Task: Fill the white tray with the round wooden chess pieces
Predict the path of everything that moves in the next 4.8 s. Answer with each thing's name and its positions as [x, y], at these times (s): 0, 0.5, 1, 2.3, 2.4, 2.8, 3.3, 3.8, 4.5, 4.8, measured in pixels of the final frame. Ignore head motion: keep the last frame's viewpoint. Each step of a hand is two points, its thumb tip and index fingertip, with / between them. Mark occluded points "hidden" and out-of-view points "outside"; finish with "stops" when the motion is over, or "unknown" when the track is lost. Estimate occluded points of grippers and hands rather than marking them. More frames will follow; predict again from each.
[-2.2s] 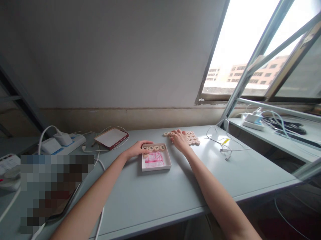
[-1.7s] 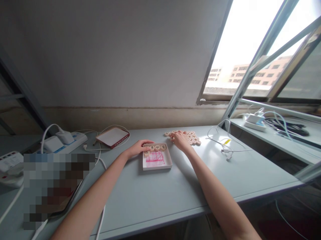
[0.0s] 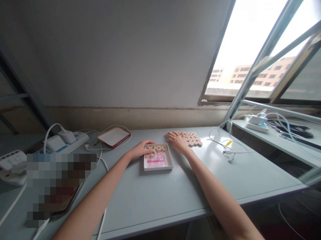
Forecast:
round wooden chess piece: [167, 135] [165, 141] [159, 152] stops
round wooden chess piece: hidden hidden hidden [169, 138] [169, 138] [164, 149] [165, 151] stops
round wooden chess piece: hidden hidden hidden hidden hidden hidden hidden [176, 138] [166, 139] [149, 155]
right hand: [171, 140]/[167, 135] [166, 141]/[165, 140] [162, 153]/[160, 151] [169, 140]/[167, 138] [168, 140]/[167, 139] [166, 154]/[163, 150] [166, 151]/[164, 147] [176, 139]/[176, 137] [165, 138]/[166, 138] [151, 160]/[148, 156]

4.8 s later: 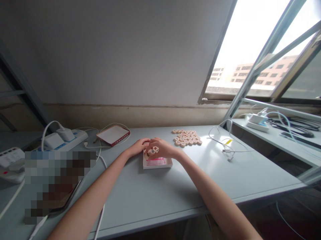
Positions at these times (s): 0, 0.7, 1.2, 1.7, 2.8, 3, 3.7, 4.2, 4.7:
round wooden chess piece: hidden [176, 141] [176, 141] [158, 147] [152, 158] stops
round wooden chess piece: hidden hidden hidden hidden hidden [176, 139] [176, 138] [163, 147] [158, 156]
left hand: [151, 145]/[154, 144] [152, 145]/[155, 143] [152, 146]/[154, 143] [153, 146]/[155, 144] [153, 147]/[154, 144] [154, 149]/[155, 143] [155, 154]/[156, 143] stops
right hand: [150, 158]/[147, 154] [163, 143]/[163, 143] [177, 142]/[175, 141] [161, 151]/[158, 147] [162, 145]/[162, 145] [177, 137]/[178, 135] [177, 138]/[177, 136] [165, 155]/[162, 150] [162, 158]/[160, 156]

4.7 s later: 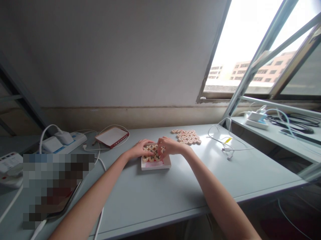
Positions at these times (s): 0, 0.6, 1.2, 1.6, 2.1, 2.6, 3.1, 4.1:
white square tray: [156, 157] [156, 157] [156, 157] [156, 157] [156, 157] [156, 157] [155, 157] [152, 152]
round wooden chess piece: [181, 141] [181, 141] [180, 141] [163, 151] [164, 156] [163, 157] [163, 157] [159, 151]
left hand: [153, 155]/[154, 143] [157, 150]/[155, 143] [158, 155]/[155, 144] [159, 154]/[155, 144] [158, 154]/[155, 145] [159, 155]/[156, 144] [158, 154]/[156, 145] [144, 141]/[141, 143]
right hand: [161, 159]/[159, 157] [179, 141]/[182, 139] [180, 139]/[181, 138] [168, 154]/[164, 150] [167, 160]/[165, 159] [165, 160]/[163, 153] [164, 158]/[163, 152] [154, 151]/[152, 147]

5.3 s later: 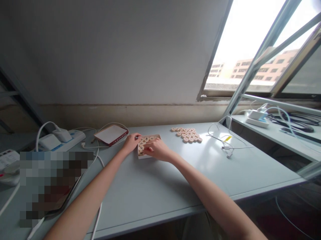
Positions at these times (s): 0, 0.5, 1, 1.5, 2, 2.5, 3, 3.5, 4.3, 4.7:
round wooden chess piece: [173, 130] [173, 130] [167, 133] [156, 147] [151, 150] stops
round wooden chess piece: hidden hidden hidden hidden hidden hidden hidden hidden [177, 137] [162, 139]
right hand: [146, 149]/[148, 153] [174, 134]/[174, 129] [166, 134]/[166, 131] [155, 145]/[157, 145] [153, 150]/[153, 150] [152, 149]/[154, 150] [153, 146]/[157, 150] [163, 137]/[162, 137] [177, 136]/[178, 136] [163, 142]/[162, 139]

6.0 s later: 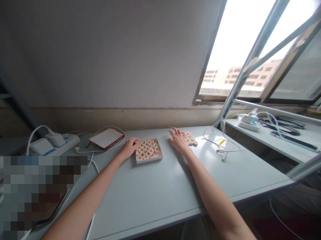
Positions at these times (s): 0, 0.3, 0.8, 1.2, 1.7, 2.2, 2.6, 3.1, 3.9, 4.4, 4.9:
round wooden chess piece: [171, 135] [170, 135] [168, 136] [163, 141] [156, 152] [157, 153] [157, 153] [157, 154] [159, 156] stops
right hand: [169, 138]/[169, 131] [170, 139]/[168, 137] [170, 139]/[168, 136] [163, 142]/[162, 142] [157, 156]/[155, 153] [157, 154]/[155, 153] [158, 154]/[158, 152] [157, 155]/[156, 152] [157, 146]/[154, 142] [157, 145]/[155, 142] [153, 148]/[150, 144]

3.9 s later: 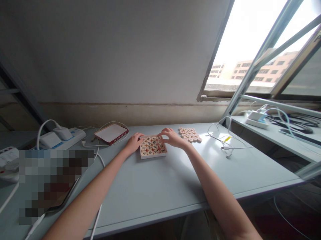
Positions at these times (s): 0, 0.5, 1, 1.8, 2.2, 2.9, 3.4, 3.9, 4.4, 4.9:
round wooden chess piece: hidden hidden [180, 130] [174, 132] [171, 133] [152, 139] [148, 141] stops
round wooden chess piece: hidden hidden hidden hidden hidden hidden hidden [172, 133] [158, 136] [154, 140]
left hand: [142, 138]/[145, 137] [142, 138]/[145, 137] [142, 138]/[145, 137] [143, 137]/[146, 137] [146, 138]/[148, 138] [147, 138]/[149, 139] [148, 139]/[150, 139] [148, 140]/[151, 138] [148, 140]/[152, 139] [150, 143]/[152, 139]
right hand: [160, 141]/[158, 138] [161, 140]/[158, 138] [156, 143]/[154, 140] [176, 133]/[180, 128] [171, 133]/[171, 132] [152, 141]/[152, 137] [170, 132]/[170, 127] [174, 136]/[170, 133] [158, 137]/[156, 135] [156, 142]/[154, 139]

